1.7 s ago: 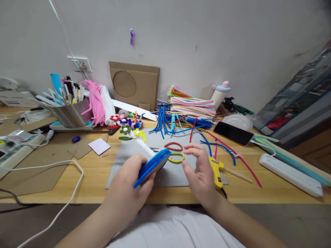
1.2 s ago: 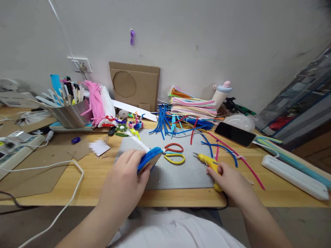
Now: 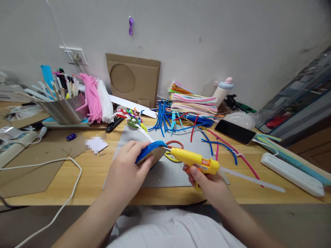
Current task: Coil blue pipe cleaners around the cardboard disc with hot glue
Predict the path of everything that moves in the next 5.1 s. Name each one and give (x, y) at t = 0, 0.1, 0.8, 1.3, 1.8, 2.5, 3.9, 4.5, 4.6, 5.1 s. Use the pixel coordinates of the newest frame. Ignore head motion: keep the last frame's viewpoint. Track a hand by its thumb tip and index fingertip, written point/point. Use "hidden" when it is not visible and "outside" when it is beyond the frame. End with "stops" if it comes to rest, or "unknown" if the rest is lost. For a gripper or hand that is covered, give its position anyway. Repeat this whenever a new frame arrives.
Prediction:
yellow hot glue gun: (197, 161) (197, 161) (194, 159) (194, 161) (192, 163) (189, 166) (200, 157) stops
right hand: (189, 164)/(184, 169) (188, 164)/(184, 170) (185, 163)/(184, 169) (184, 165)/(185, 172) (182, 168)/(180, 172) (179, 174)/(178, 175) (208, 163)/(216, 179) (168, 155)/(159, 145) (168, 155)/(158, 148) (171, 153)/(159, 148)

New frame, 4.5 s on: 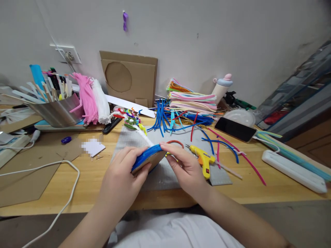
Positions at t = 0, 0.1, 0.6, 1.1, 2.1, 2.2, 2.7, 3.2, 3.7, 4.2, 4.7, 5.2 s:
left hand: (146, 163)/(149, 152) (146, 162)/(149, 152) (146, 164)/(145, 149) (143, 167)/(149, 165) (143, 170)/(145, 171) (142, 169)/(144, 171) (143, 170)/(146, 170) (139, 168)/(141, 171) (140, 169)/(141, 172) stops
right hand: (168, 157)/(158, 147) (169, 158)/(158, 150) (171, 155)/(159, 151) (170, 157)/(158, 153) (169, 160)/(159, 155) (169, 160)/(159, 155) (169, 160)/(159, 155) (166, 167)/(156, 154) (161, 178)/(149, 162) (161, 176)/(154, 154) (161, 177)/(157, 151) (161, 178)/(159, 150)

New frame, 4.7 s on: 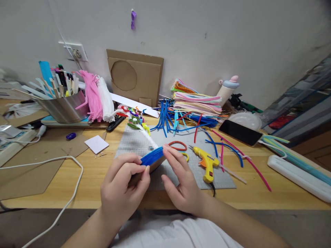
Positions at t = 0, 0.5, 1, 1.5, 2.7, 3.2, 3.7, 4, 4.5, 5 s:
blue-rimmed pipe cleaner disc with white flower stem: (151, 159) (152, 159) (152, 159) (151, 163) (145, 171) (140, 174) (137, 175) (139, 173) (144, 173) (146, 176)
left hand: (143, 167)/(144, 172) (143, 167)/(145, 172) (143, 168)/(144, 173) (144, 170)/(147, 174) (146, 175)/(144, 169) (118, 165)/(127, 149) (127, 188)/(121, 169) (127, 183)/(129, 174) (134, 188)/(128, 168) (148, 176)/(149, 167)
right hand: (165, 177)/(163, 150) (165, 177)/(165, 150) (167, 173)/(164, 148) (160, 166)/(149, 151) (161, 166)/(153, 162) (163, 163)/(156, 161) (165, 162)/(157, 161) (164, 163)/(157, 161) (166, 169)/(159, 164) (160, 175)/(150, 170)

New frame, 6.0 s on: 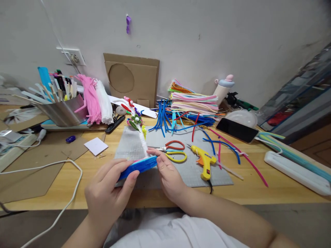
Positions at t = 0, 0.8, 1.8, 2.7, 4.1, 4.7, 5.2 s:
blue-rimmed pipe cleaner disc with white flower stem: (138, 168) (139, 171) (145, 175) (142, 150) (155, 174) (153, 177) (151, 176)
left hand: (133, 170)/(133, 164) (133, 174)/(134, 168) (148, 186)/(148, 174) (138, 158)/(152, 148) (145, 188)/(159, 166) (147, 190)/(155, 175) (149, 186)/(156, 173)
right hand: (158, 156)/(148, 153) (149, 163)/(145, 154) (171, 187)/(161, 175) (200, 164)/(197, 166) (166, 167)/(160, 175) (164, 177)/(154, 179) (163, 173)/(159, 156)

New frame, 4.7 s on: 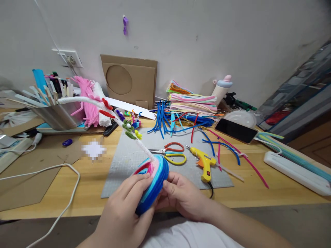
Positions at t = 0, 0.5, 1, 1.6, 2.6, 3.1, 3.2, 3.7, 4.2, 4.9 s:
blue-rimmed pipe cleaner disc with white flower stem: (152, 183) (150, 181) (151, 178) (153, 176) (155, 174) (150, 166) (151, 166) (150, 171) (148, 173) (138, 167)
left hand: (146, 196)/(154, 181) (148, 192)/(155, 178) (148, 189)/(155, 175) (151, 186)/(155, 173) (152, 180)/(159, 169) (146, 173)/(160, 153) (146, 173)/(158, 154) (147, 180)/(156, 161) (146, 182)/(152, 164) (133, 180)/(135, 162)
right hand: (163, 182)/(153, 184) (162, 178)/(158, 159) (164, 175)/(160, 153) (165, 172)/(160, 151) (166, 167)/(162, 157) (165, 155)/(162, 151) (166, 156)/(162, 151) (166, 159)/(163, 154) (163, 159)/(160, 154) (175, 157)/(170, 150)

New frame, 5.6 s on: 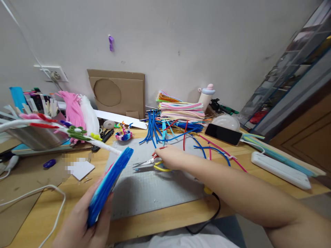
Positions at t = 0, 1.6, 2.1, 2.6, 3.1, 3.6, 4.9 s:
blue-rimmed pipe cleaner disc with white flower stem: (110, 185) hidden hidden hidden (187, 149) (195, 151) (210, 157)
scissors with red and yellow handles: (158, 162) (223, 157) (223, 157) (223, 157) (223, 157) (223, 157) hidden
right hand: (165, 161)/(158, 157) (109, 166)/(108, 153) (135, 244)/(145, 191) (124, 156)/(113, 159) (204, 148)/(199, 141) (212, 150)/(202, 145) (228, 153)/(221, 143)

